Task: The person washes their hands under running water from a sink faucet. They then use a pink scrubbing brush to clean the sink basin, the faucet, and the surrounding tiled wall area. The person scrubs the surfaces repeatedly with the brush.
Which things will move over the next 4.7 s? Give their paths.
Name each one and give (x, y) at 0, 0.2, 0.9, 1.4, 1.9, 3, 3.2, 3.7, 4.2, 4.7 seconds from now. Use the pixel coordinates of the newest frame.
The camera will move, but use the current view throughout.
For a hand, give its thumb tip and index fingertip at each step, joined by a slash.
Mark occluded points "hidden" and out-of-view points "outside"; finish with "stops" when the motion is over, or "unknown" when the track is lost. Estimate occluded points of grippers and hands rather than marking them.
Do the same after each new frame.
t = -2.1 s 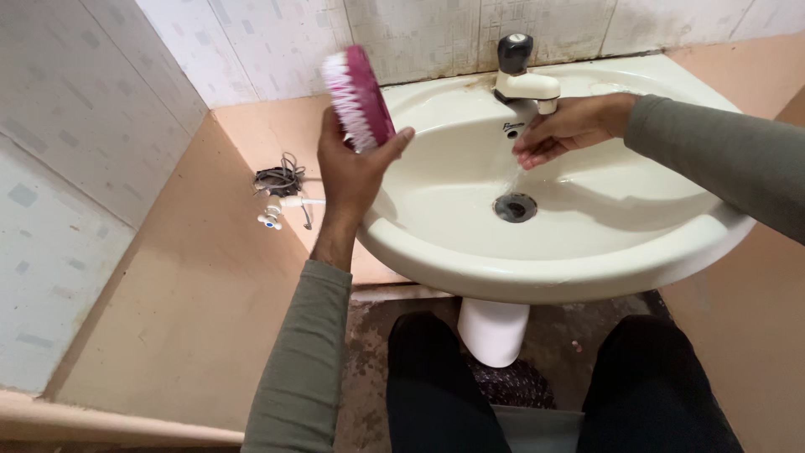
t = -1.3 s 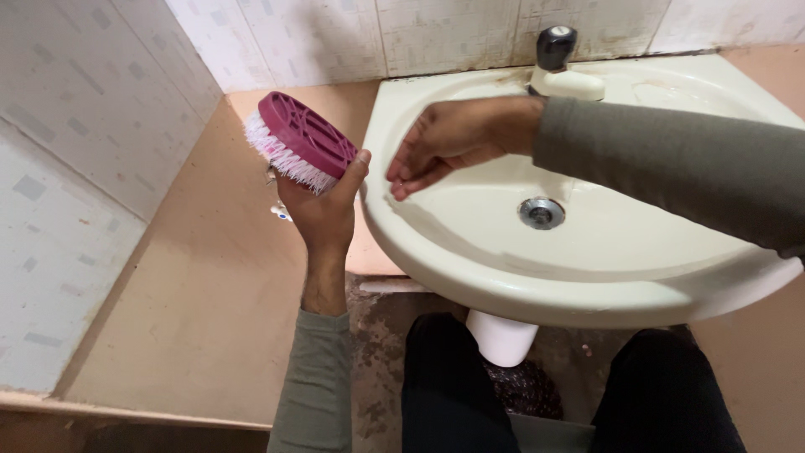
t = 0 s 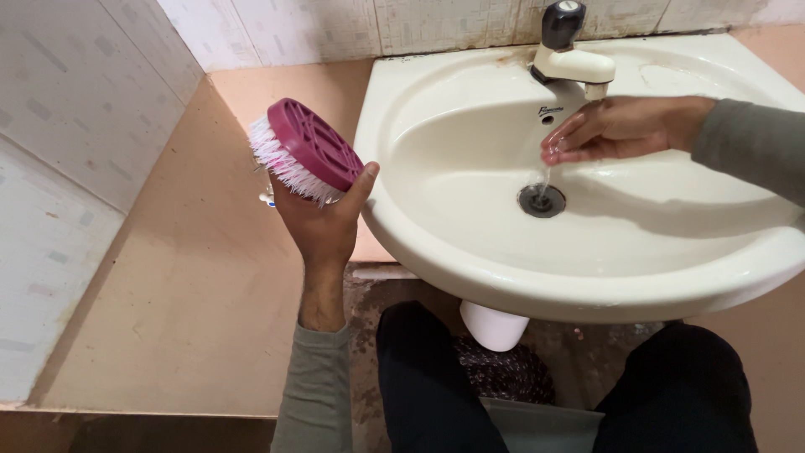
pink scrubbing brush: (306, 151) (306, 148) (291, 152) (299, 138) (305, 131) (316, 129) (315, 123) (324, 125) stops
left hand: (371, 167)/(313, 140) (374, 165)/(313, 138) (360, 167)/(300, 141) (367, 159)/(305, 127) (373, 156)/(309, 122) (389, 158)/(325, 123) (388, 157)/(317, 117) (392, 157)/(321, 116) (391, 154)/(335, 115) (392, 154)/(335, 113)
right hand: (563, 139)/(548, 147) (507, 169)/(497, 181) (483, 202)/(476, 213) (582, 143)/(566, 150) (497, 191)/(487, 207) (598, 159)/(583, 168) (678, 218)/(678, 227) (590, 109)/(576, 115) (775, 198)/(765, 214) (740, 97)/(733, 97)

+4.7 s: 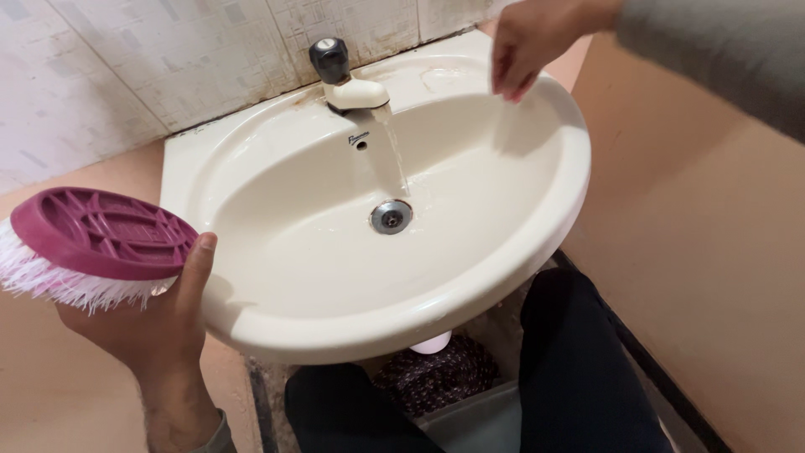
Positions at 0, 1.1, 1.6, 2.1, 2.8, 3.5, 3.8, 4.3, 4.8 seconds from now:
pink scrubbing brush: (96, 245) (79, 270) (97, 276) (122, 265) (149, 239) (197, 112) (226, 38) (197, 105) (169, 141)
left hand: (207, 245)/(110, 232) (196, 256)/(98, 252) (208, 269)/(94, 267) (223, 259)/(119, 254) (239, 240)/(134, 222) (265, 158)/(173, 94) (287, 97)/(202, 24) (251, 150)/(167, 90) (231, 180)/(136, 129)
right hand: (502, 80)/(500, 81) (452, 227)/(451, 241) (398, 156)/(385, 168) (389, 173)/(385, 180) (422, 45)/(414, 56) (406, 134)/(392, 144) (403, 152)/(395, 163) outside/(435, 4) (389, 136)/(379, 139)

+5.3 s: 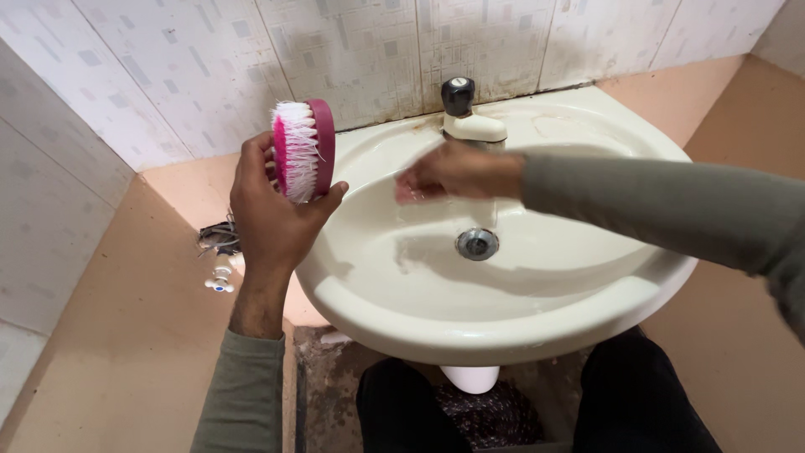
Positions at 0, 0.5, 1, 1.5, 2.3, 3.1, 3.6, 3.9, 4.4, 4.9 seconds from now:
pink scrubbing brush: (303, 150) (300, 155) (320, 160) (313, 163) (337, 160) (351, 165) (359, 163) (360, 167) (362, 166) (371, 162)
left hand: (346, 185)/(284, 140) (338, 192)/(280, 144) (356, 195)/(300, 144) (343, 192)/(288, 147) (365, 190)/(314, 142) (371, 195)/(327, 153) (378, 195)/(337, 153) (380, 197)/(338, 154) (382, 195)/(342, 154) (389, 191)/(351, 150)
right hand: (409, 174)/(400, 182) (442, 164)/(436, 170) (494, 196)/(483, 204) (388, 147)/(377, 154) (498, 188)/(492, 192) (441, 287)/(430, 298) (554, 238)/(552, 231) (489, 200)/(480, 206) (483, 249)/(476, 261) (561, 255)/(558, 284)

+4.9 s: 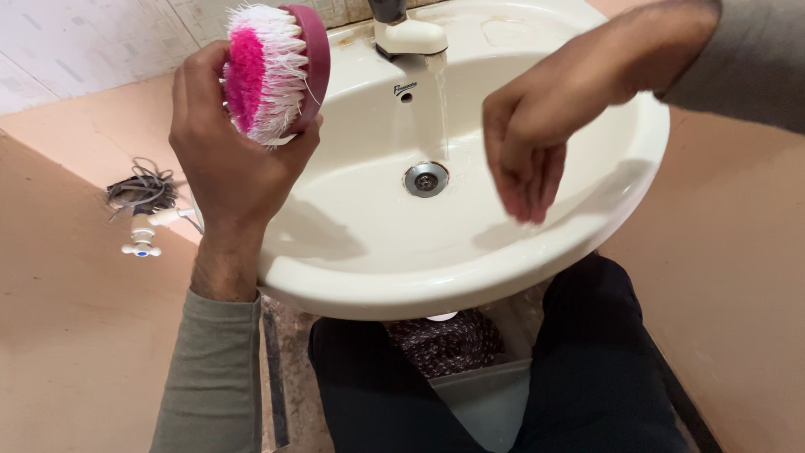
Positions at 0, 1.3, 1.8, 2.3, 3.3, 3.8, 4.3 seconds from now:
pink scrubbing brush: (275, 73) (264, 87) (267, 87) (262, 91) (274, 102) (270, 100) (267, 98)
left hand: (309, 114)/(241, 57) (297, 119)/(235, 72) (298, 116)/(240, 72) (294, 124)/(233, 78) (302, 131)/(242, 81) stops
right hand: (519, 175)/(516, 208) (554, 169)/(555, 204) (458, 91)/(444, 101) (479, 114)/(476, 126) (444, 93)/(427, 100) (527, 106)/(530, 121) (650, 40)/(636, 64)

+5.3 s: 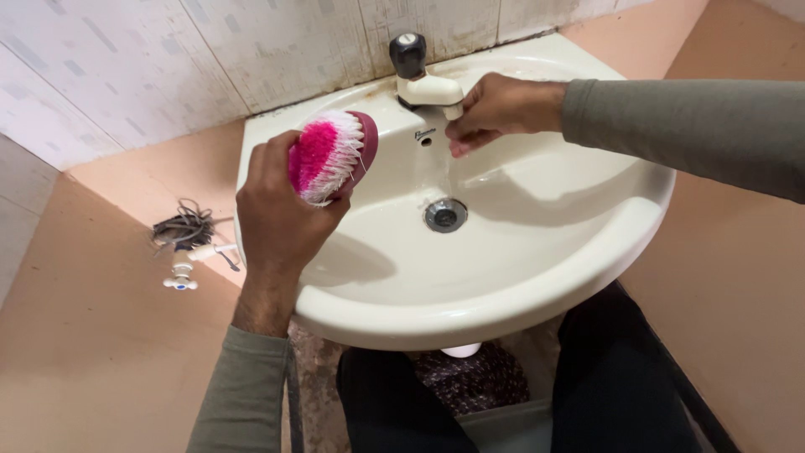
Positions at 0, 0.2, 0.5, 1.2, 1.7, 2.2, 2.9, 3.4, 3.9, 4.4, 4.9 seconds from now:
pink scrubbing brush: (332, 156) (330, 153) (272, 145) (267, 145) (261, 142) (263, 146) (244, 140) (260, 138) (243, 144) stops
left hand: (344, 188)/(302, 134) (343, 183)/(298, 133) (322, 157)/(256, 120) (319, 169)/(259, 125) (319, 161)/(254, 121) (317, 165)/(256, 120) (299, 163)/(228, 122) (299, 163)/(233, 123) (294, 162)/(222, 124) stops
right hand: (454, 130)/(454, 137) (452, 135)/(444, 144) (433, 149)/(443, 162) (446, 132)/(447, 144) (322, 107)/(329, 134) (389, 102)/(403, 115) (457, 147)/(444, 148) (505, 33)/(477, 50) (464, 120)/(454, 137) (445, 146)/(435, 162) (304, 54)/(299, 83)

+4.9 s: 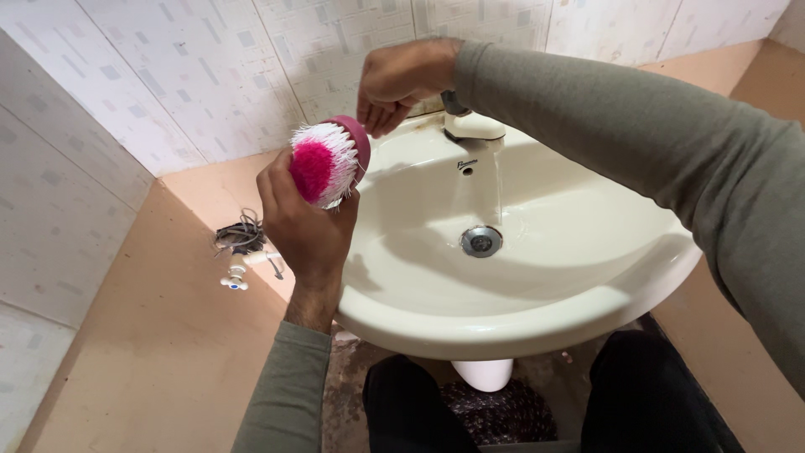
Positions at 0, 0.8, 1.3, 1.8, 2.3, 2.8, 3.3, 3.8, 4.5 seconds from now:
pink scrubbing brush: (330, 161) (358, 170) (388, 158) (413, 166) (408, 171) stops
left hand: (350, 185)/(294, 147) (364, 197)/(326, 151) (374, 192)/(352, 145) (401, 208)/(377, 133) (319, 88)/(297, 64) (413, 7)/outside outside (790, 392)/outside (477, 141)/(480, 118)
right hand: (369, 92)/(362, 115) (445, 89)/(448, 89) (439, 96)/(450, 82) (397, 313)/(435, 287) outside (384, 122)/(362, 80) (520, 9)/outside outside (511, 110)/(503, 94)

